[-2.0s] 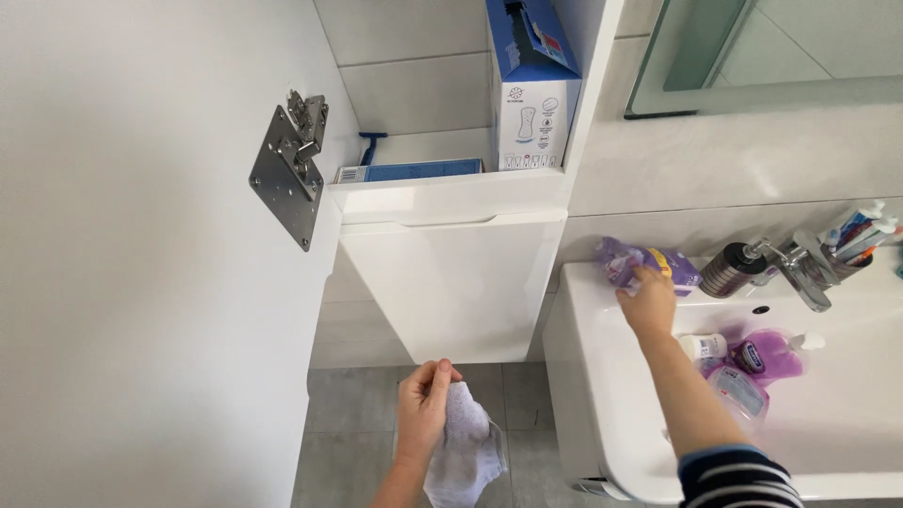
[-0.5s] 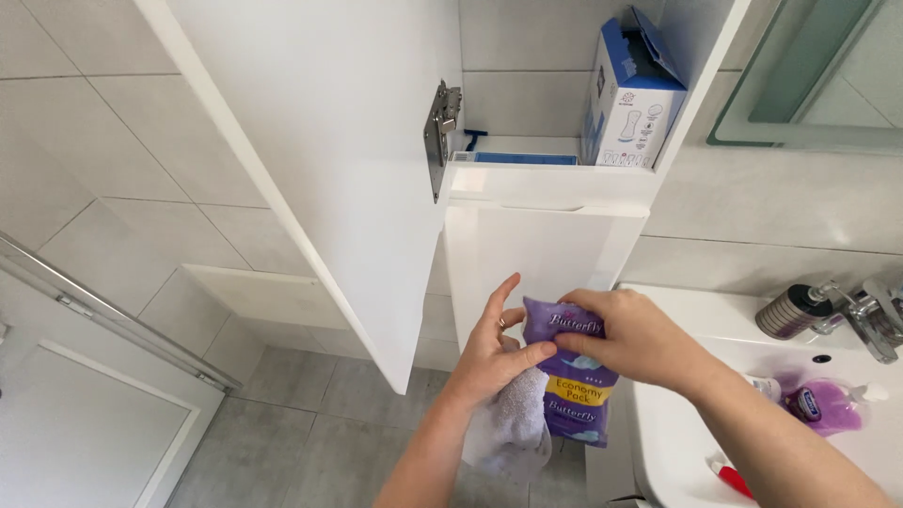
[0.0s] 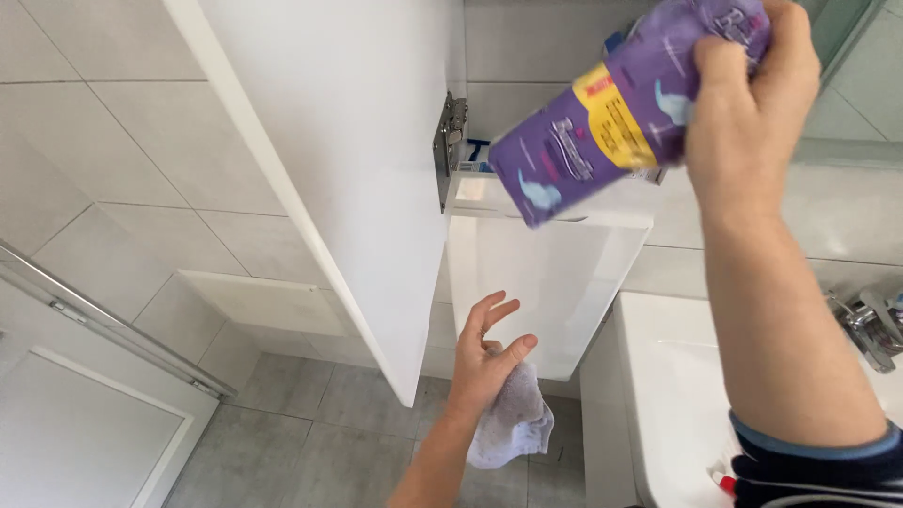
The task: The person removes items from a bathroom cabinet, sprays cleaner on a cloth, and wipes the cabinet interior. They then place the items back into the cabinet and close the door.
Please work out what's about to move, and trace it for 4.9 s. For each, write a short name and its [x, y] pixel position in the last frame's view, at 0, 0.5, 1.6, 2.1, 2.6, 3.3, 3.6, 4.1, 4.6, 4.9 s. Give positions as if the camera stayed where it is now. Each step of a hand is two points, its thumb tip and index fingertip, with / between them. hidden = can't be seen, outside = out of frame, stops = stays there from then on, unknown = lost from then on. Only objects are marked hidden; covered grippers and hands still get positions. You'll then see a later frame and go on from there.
pale lilac cleaning cloth: [511, 421] [504, 442] [487, 429] [483, 429] [473, 426] [486, 430] [519, 433] [579, 449] [569, 452] [532, 470]
purple sanitary pad pack: [621, 116] [530, 99] [526, 133] [529, 137] [531, 132] [524, 142] [551, 148] stops
white deodorant stick: [772, 396] [772, 396] [772, 396] [772, 396] [772, 396] [772, 396] [772, 396] [772, 396] [772, 396] [752, 383]
left hand: [532, 336]/[507, 295] [528, 345]/[518, 324] [506, 341]/[501, 331] [493, 341]/[488, 333] [477, 344]/[474, 341] [497, 345]/[493, 345] [525, 350]/[522, 351] [581, 370]/[579, 371] [552, 386]/[550, 387] [503, 418]/[503, 421]
right hand: [709, 52]/[722, 50] [562, 47]/[589, 20] [547, 95]/[570, 117] [523, 119]/[550, 122] [523, 110]/[554, 120] [507, 136]/[551, 111] [540, 262]/[551, 232] [690, 458]/[686, 449] [736, 431]/[746, 416] [743, 424]/[744, 387]

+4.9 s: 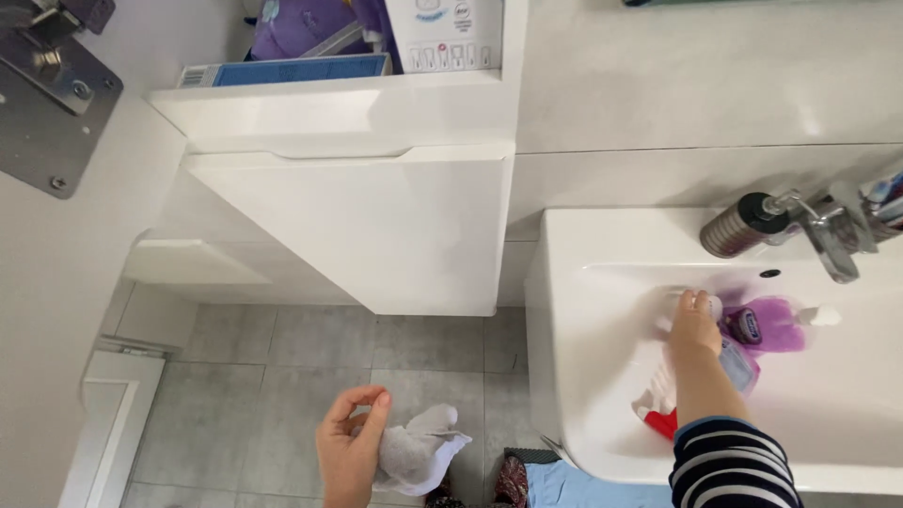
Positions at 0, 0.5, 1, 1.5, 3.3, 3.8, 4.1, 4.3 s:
pale lilac cleaning cloth: [420, 452] [438, 447] [526, 488] [532, 445] [340, 474] [326, 506] outside outside
white deodorant stick: [691, 303] [641, 328] [574, 417] [557, 374] outside outside hidden hidden
purple pump soap bottle: [763, 326] [763, 326] [763, 326] [793, 321] hidden hidden hidden hidden
left hand: [386, 397]/[388, 398] [423, 400]/[419, 395] [537, 412]/[526, 389] [537, 407]/[527, 376] [351, 422]/[341, 388] [349, 436]/[342, 411] [287, 413]/[282, 383] [252, 395]/[260, 332]
right hand: [687, 333]/[691, 294] [674, 370]/[682, 345] [710, 391]/[774, 378] [768, 325]/[839, 336] unknown

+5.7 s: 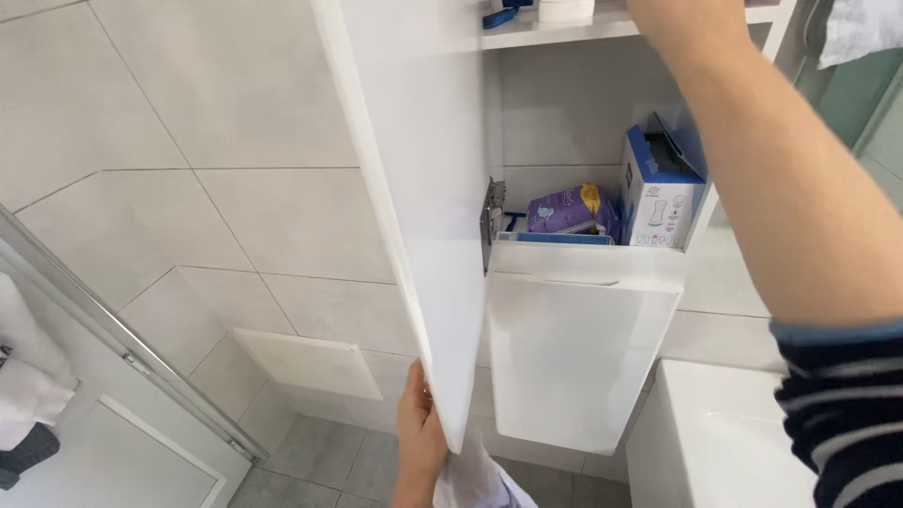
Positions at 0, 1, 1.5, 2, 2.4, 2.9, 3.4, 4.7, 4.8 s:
pale lilac cleaning cloth: [477, 480] [547, 473] [545, 493] [565, 494] outside outside outside outside outside
tall white cabinet door: [420, 176] [588, 157] [583, 164] [577, 218] stops
short white cabinet door: [576, 360] [576, 360] [576, 360] [576, 360] [570, 357] [527, 371] [457, 394] [454, 382] [454, 382]
small blue-patterned wrapper: hidden hidden hidden hidden [535, 296] [535, 296] [535, 296] [523, 342] [537, 398]
left hand: [441, 387]/[452, 369] [534, 355]/[537, 326] [531, 373]/[538, 369] [548, 389]/[548, 388] [604, 438]/[572, 405] [573, 481]/[520, 431] [454, 482]/[440, 500] outside outside
right hand: [584, 5]/outside [679, 271]/[689, 235] [689, 228]/[708, 207] [624, 331]/[666, 301] [620, 384]/[650, 357] [562, 457]/[573, 460] [500, 434]/[499, 432] [544, 340]/[551, 336] [561, 383]/[555, 379]

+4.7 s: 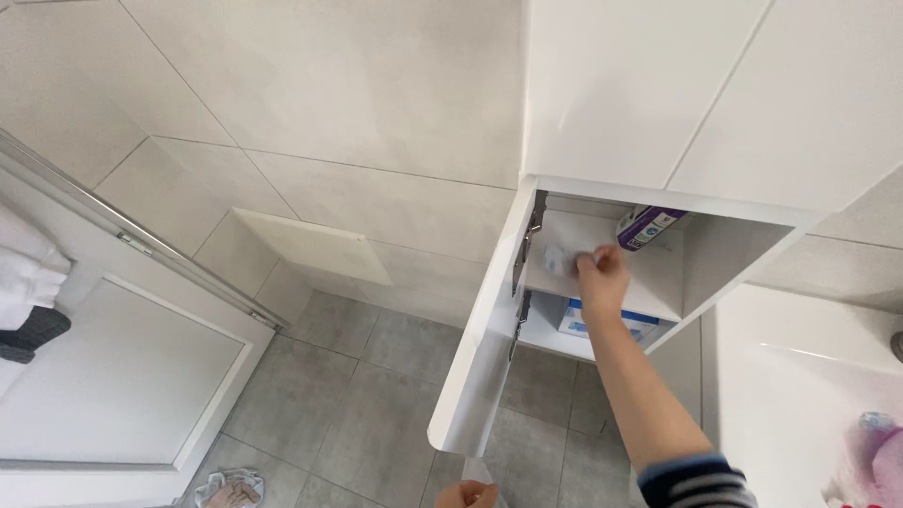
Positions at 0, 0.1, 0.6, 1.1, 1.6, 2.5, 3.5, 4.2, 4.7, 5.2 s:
pale lilac cleaning cloth: [480, 477] [493, 481] outside [546, 503] outside [475, 468] outside outside [625, 486] [669, 472]
small blue-patterned wrapper: [560, 262] [571, 330] hidden hidden hidden hidden hidden hidden hidden hidden
blue and white liner box: [615, 323] [615, 323] [615, 323] [602, 320] [602, 320] [587, 422] [553, 474] [657, 481] [702, 419] [756, 363]
blue and white liner box: hidden hidden hidden hidden hidden [601, 303] [593, 336] [811, 317] [832, 268] [832, 268]
left hand: [495, 486]/[492, 498] [508, 487]/[511, 490] [572, 457]/[583, 444] [560, 446]/[549, 446] [538, 454]/[538, 448] [580, 453]/[539, 388] outside/[503, 458] [626, 503]/[590, 442] [673, 446]/[625, 390] [695, 421]/[669, 366]
right hand: [585, 260]/[594, 258] [599, 313]/[594, 309] [573, 427]/[563, 437] [616, 337]/[605, 305] [606, 343]/[611, 303] [605, 447]/[594, 387] [592, 357]/[603, 319] [804, 340]/[838, 301] [768, 314]/[792, 286] [778, 397]/[780, 335]

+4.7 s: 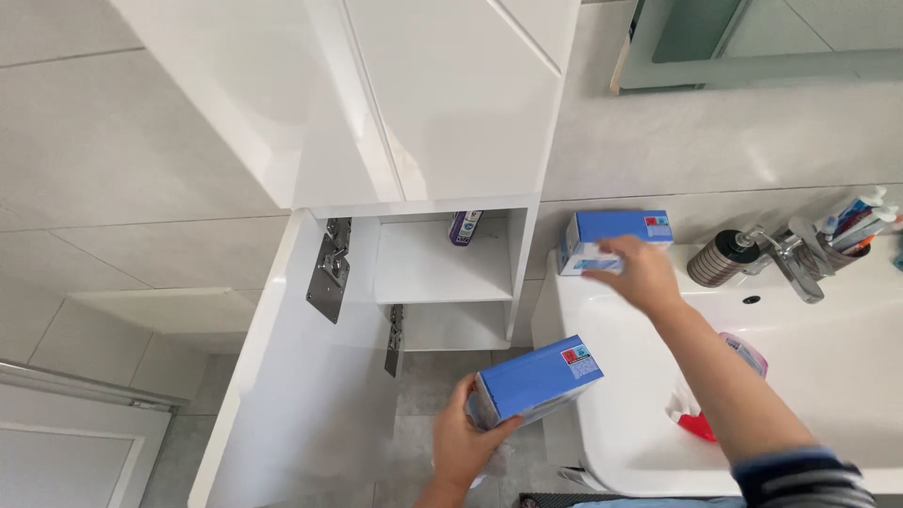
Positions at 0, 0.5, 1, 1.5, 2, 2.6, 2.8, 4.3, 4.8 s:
pale lilac cleaning cloth: [488, 466] [528, 439] [459, 458] [446, 481] [429, 497] outside [443, 502] [468, 446] [464, 475]
blue and white liner box: [536, 384] [582, 320] [615, 264] stops
white and purple Cif bottle: [464, 226] [464, 226] [464, 226] [464, 226] [462, 223] [447, 305] [511, 367] [707, 224] [707, 224]
left hand: [519, 416]/[481, 376] [542, 386]/[515, 343] [462, 400]/[458, 390] [432, 421]/[431, 411] [427, 446]/[420, 446] [433, 449]/[432, 461] [441, 444]/[441, 454] [439, 407]/[442, 414] [435, 416]/[443, 427]
right hand: [584, 275]/[598, 246] [606, 344]/[597, 291] [617, 275]/[624, 241] [609, 259]/[618, 251] [451, 197]/[490, 194] [437, 313]/[447, 314] [496, 395]/[503, 376] [702, 310]/[727, 296] [724, 420]/[701, 405]

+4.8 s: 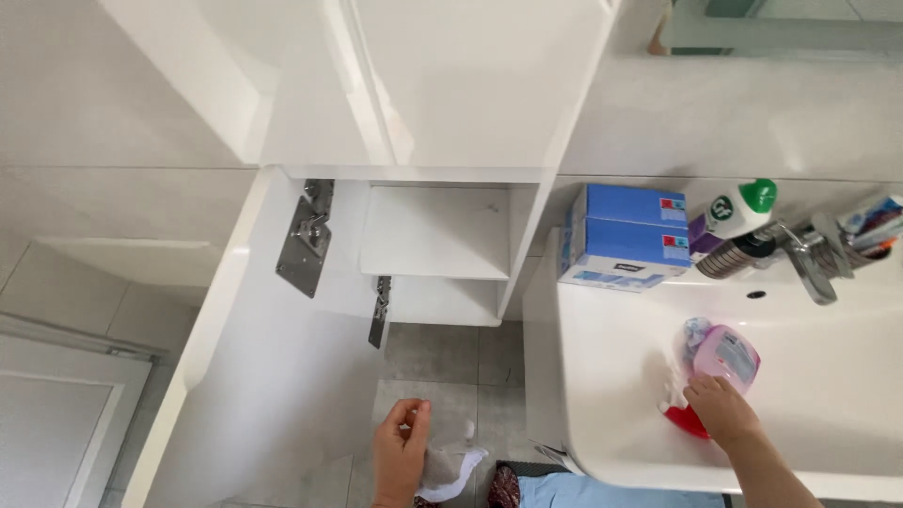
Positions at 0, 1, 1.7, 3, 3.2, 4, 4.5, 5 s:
pale lilac cleaning cloth: [451, 466] [409, 491] outside [396, 504] outside outside outside outside
pink spray bottle with red trigger: [720, 367] [460, 427] [431, 384] [477, 430] [475, 449] outside outside outside
left hand: [424, 405]/[432, 415] [396, 420]/[409, 432] [372, 437]/[386, 451] [378, 435]/[392, 451] [397, 428]/[409, 445] [310, 489]/[327, 507] [335, 479]/[350, 490] [369, 464]/[379, 479]
right hand: [710, 411]/[688, 395] [481, 340]/[471, 315] [447, 289]/[455, 293] [486, 355]/[489, 358] [478, 375]/[482, 378] [421, 471]/[420, 470] outside [596, 507]/[578, 471]

